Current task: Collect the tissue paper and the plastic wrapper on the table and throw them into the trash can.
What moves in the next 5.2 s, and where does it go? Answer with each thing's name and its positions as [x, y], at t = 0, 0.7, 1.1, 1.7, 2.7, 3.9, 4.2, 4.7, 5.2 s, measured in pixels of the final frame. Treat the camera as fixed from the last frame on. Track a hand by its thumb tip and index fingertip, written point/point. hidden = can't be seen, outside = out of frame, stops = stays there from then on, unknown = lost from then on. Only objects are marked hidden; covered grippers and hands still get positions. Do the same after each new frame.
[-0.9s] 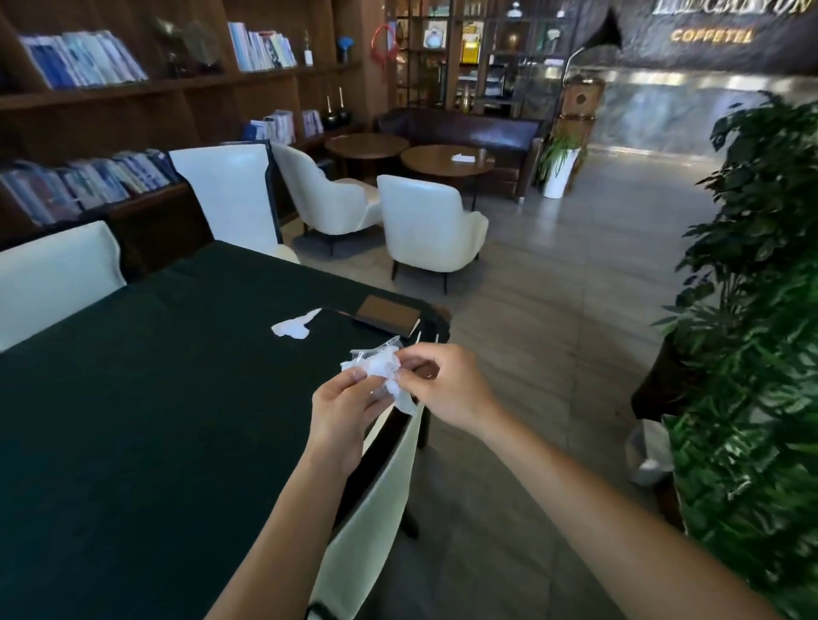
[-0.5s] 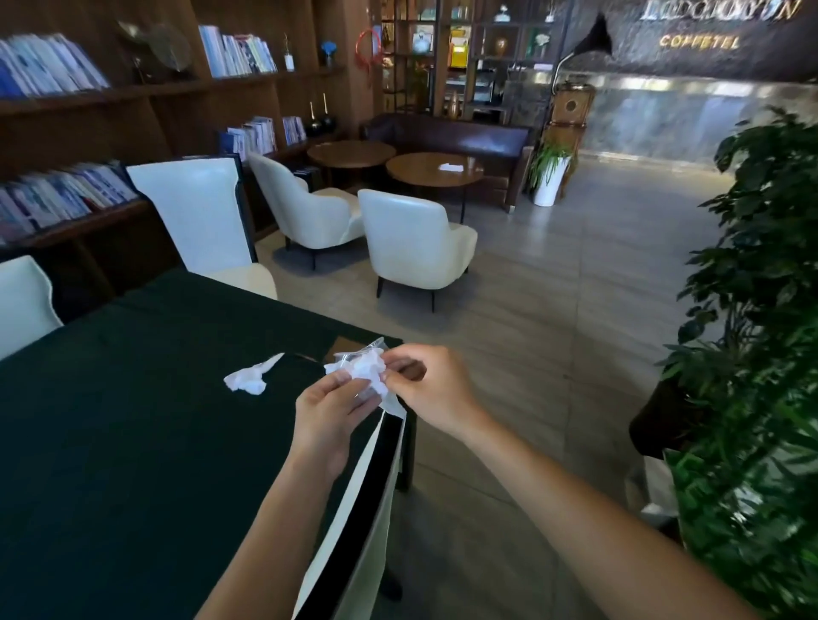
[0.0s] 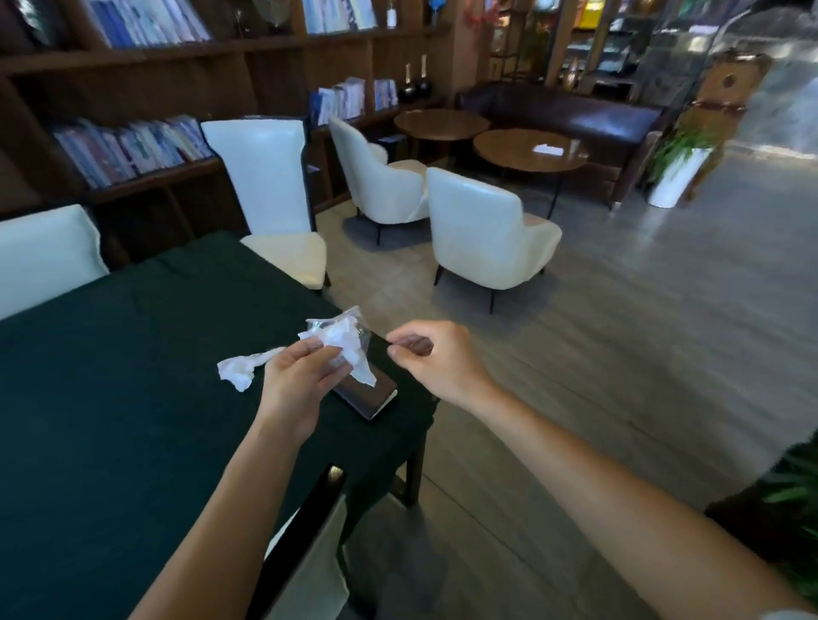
bunch of white tissue and clear plastic wrapper: [340, 337] [216, 373] [189, 384] [161, 403] [185, 361] hidden hidden hidden hidden
crumpled stained white tissue: [243, 368] [243, 368] [240, 372] [212, 383] [168, 365] hidden hidden hidden hidden
left hand: [335, 355]/[333, 349] [225, 386]/[221, 384] [197, 393]/[197, 401] [171, 415]/[174, 411] [205, 342]/[210, 351] unknown
right hand: [393, 349]/[389, 340] [304, 327]/[300, 330] [249, 357]/[248, 355] [220, 365]/[218, 367] [205, 350]/[189, 351] unknown

